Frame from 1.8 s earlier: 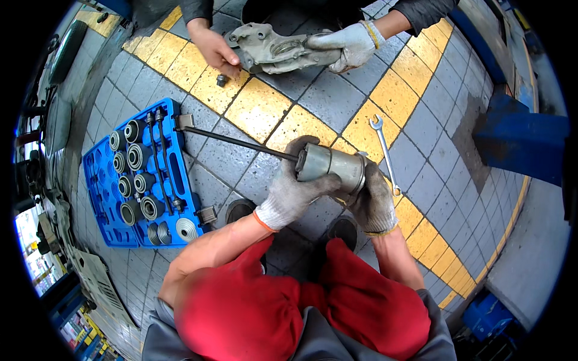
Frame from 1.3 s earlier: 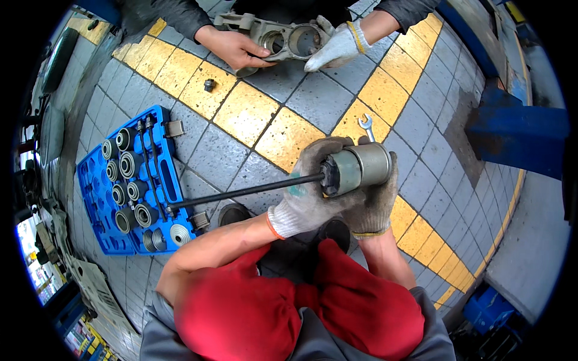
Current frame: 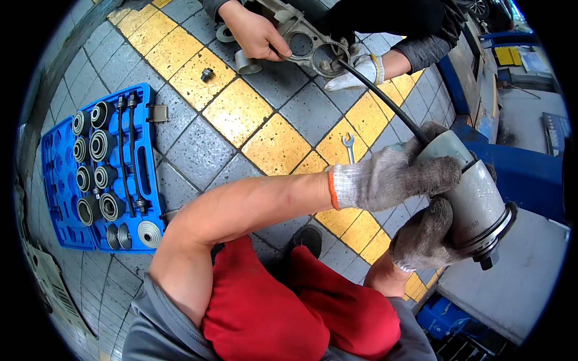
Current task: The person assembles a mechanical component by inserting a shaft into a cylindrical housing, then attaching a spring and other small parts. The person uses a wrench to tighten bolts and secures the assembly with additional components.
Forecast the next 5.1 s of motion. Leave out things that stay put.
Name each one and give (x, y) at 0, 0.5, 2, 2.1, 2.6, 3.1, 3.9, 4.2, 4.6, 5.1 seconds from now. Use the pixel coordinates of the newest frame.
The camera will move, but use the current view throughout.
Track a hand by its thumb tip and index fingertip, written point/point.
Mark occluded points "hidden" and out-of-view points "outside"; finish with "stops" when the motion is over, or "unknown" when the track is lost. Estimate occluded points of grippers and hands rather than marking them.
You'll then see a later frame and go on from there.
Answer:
long black threaded rod: (411, 125) (410, 131) (364, 165) (353, 173) (319, 178) (311, 187) (328, 196) (334, 203) (341, 205) (346, 206)
silver metal press sleeve: (473, 204) (467, 207) (444, 208) (439, 204) (401, 180) (378, 185) (385, 195) stops
gray-green bushing with black rubber core: (444, 158) (440, 164) (412, 191) (405, 193) (373, 182) (357, 187) (369, 196) stops
stepped silver metal disc: (486, 234) (479, 235) (460, 217) (454, 210) (414, 180) (386, 186) (393, 196) stops
cast metal bracket with two round bores: (303, 42) (303, 42) (303, 42) (303, 42) (303, 42) (303, 42) (302, 51) (294, 55) (282, 66) (279, 72)
left hand: (446, 181)/(450, 139) (438, 185)/(453, 150) (415, 224)/(420, 162) (409, 226)/(411, 163) (379, 208)/(368, 153) (315, 170)/(313, 136) (286, 61)/(307, 57) (297, 79)/(310, 68) (291, 97)/(290, 65) (307, 99)/(305, 60)
right hand: (438, 195)/(495, 200) (436, 204)/(486, 206) (455, 218)/(463, 187) (463, 228)/(453, 180) (425, 184)/(398, 159) (381, 178)/(365, 168) (393, 189)/(381, 178) stops

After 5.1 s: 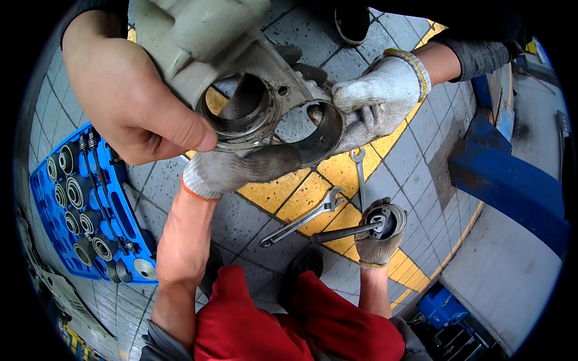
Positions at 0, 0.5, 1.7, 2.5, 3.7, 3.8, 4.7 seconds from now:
long black threaded rod: (350, 231) (353, 211) (285, 232) hidden (171, 321) (162, 291) (188, 124)
silver metal press sleeve: (396, 220) (408, 224) (374, 239) hidden (340, 290) (348, 277) (342, 203)
gray-green bushing with black rubber core: (381, 223) (393, 223) (333, 237) hidden (237, 287) (264, 295) (288, 153)
stepped silver metal disc: (403, 220) (415, 225) (395, 238) hidden (374, 289) (380, 275) (365, 209)
hex nut with thrust bearing: hidden hidden hidden hidden (388, 283) (390, 264) (377, 221)
left hand: (297, 138)/(293, 69) (284, 138)/(279, 71) (351, 281)/(335, 188) unknown
right hand: (403, 214)/(388, 202) (418, 222)/(401, 206) (422, 234)/(395, 206) unknown

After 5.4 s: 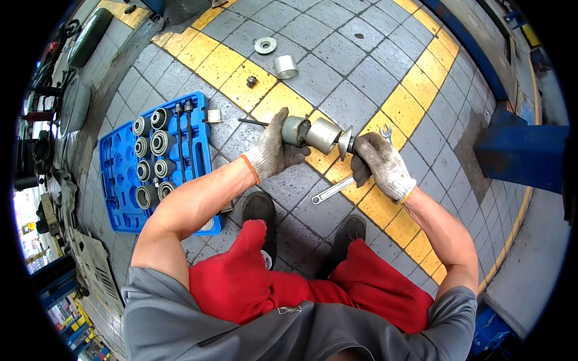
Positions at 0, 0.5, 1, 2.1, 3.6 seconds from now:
long black threaded rod: (267, 125) (319, 141) (346, 144) (349, 120) (330, 114)
silver metal press sleeve: (323, 135) (297, 140) (299, 146) (307, 145) (307, 145)
gray-green bushing with black rubber core: (295, 131) (276, 141) (283, 147) hidden hidden
stepped silver metal disc: (345, 143) (332, 142) (312, 146) (349, 146) (349, 146)
hex nut with thrust bearing: (354, 144) (377, 145) (409, 146) (426, 111) (420, 125)
left hand: (285, 108)/(306, 125) (271, 122)/(293, 137) (282, 127)/(298, 146) (315, 105)/(317, 86) (307, 123)/(313, 110)
right hand: (359, 140)/(354, 151) (383, 142)/(380, 146) (416, 140)/(411, 141) (442, 98)/(425, 94) (425, 133)/(425, 102)

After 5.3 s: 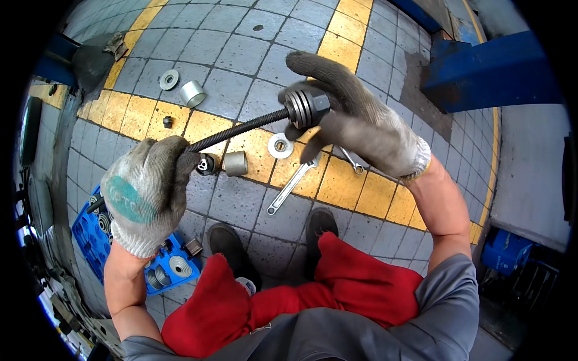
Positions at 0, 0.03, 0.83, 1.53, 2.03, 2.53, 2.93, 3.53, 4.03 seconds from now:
long black threaded rod: (208, 142) (207, 142) (208, 146) (214, 147) (210, 150) (217, 151) (218, 159) (220, 153) (215, 137)
hex nut with thrust bearing: (306, 107) (306, 108) (309, 111) (318, 109) (312, 107) (316, 111) (318, 115) (326, 103) (358, 75)
left hand: (191, 158)/(184, 145) (190, 158)/(184, 145) (189, 159)/(179, 141) (188, 162)/(179, 146) (196, 173)/(188, 159) (199, 170)/(189, 162) (204, 171)/(193, 172) (201, 159)/(198, 142) (178, 146)/(185, 158)
right hand: (324, 88)/(294, 94) (322, 88)/(295, 94) (335, 94)/(298, 101) (335, 96)/(302, 85) (336, 77)/(301, 78) (334, 101)/(310, 79) (336, 123)/(320, 81) (342, 116)/(329, 70) (389, 56)/(347, 48)

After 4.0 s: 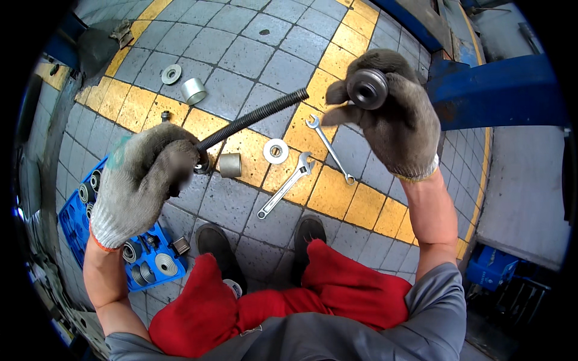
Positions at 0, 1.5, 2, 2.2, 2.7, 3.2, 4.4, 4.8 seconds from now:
long black threaded rod: (221, 134) (240, 159) (239, 163) (239, 166) (236, 170) stops
hex nut with thrust bearing: (367, 89) (373, 128) (375, 128) (375, 130) stops
left hand: (185, 139)/(188, 153) (211, 191)/(198, 168) (215, 197)/(198, 170) (215, 200)/(195, 170) (210, 207)/(186, 172) (213, 207)/(193, 174) (213, 176)/(203, 188) (214, 177)/(202, 194)
right hand: (398, 75)/(359, 62) (331, 155)/(319, 103) (333, 145)/(320, 106) (332, 148)/(318, 111) (332, 151)/(312, 121) (329, 155)/(313, 117) (328, 158)/(316, 120) (323, 157)/(314, 118)

